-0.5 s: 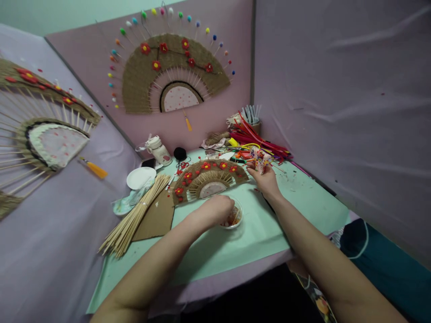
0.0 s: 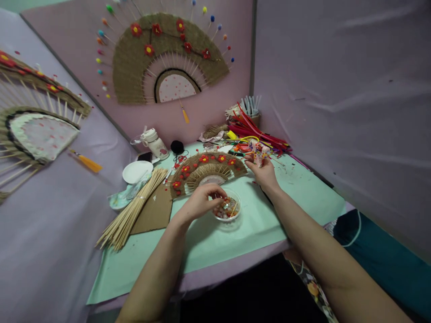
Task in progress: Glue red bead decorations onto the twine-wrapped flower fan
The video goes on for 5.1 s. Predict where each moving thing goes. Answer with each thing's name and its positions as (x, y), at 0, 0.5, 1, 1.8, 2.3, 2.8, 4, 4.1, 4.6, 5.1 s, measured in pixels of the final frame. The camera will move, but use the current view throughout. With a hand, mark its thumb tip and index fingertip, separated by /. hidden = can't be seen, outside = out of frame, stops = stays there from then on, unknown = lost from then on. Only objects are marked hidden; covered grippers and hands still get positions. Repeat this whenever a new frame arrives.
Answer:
colorful patterned glue gun: (258, 152) (261, 153) (259, 152) (259, 153) (259, 155) (260, 156) (243, 201) stops
small red bead: hidden hidden hidden hidden hidden (227, 183) (213, 185) stops
left hand: (222, 200)/(226, 199) (229, 209)/(232, 214) (226, 208)/(228, 213) (228, 202)/(227, 204) (232, 201)/(231, 201) (223, 188)/(228, 183) (211, 185)/(211, 183) (211, 185)/(211, 183) (212, 185)/(213, 183) (213, 188)/(214, 185)
right hand: (246, 161)/(249, 156) (246, 161)/(249, 157) (245, 162)/(248, 158) (245, 162)/(248, 158) (244, 163)/(246, 159) (246, 163)/(248, 159) (235, 213)/(239, 224) stops

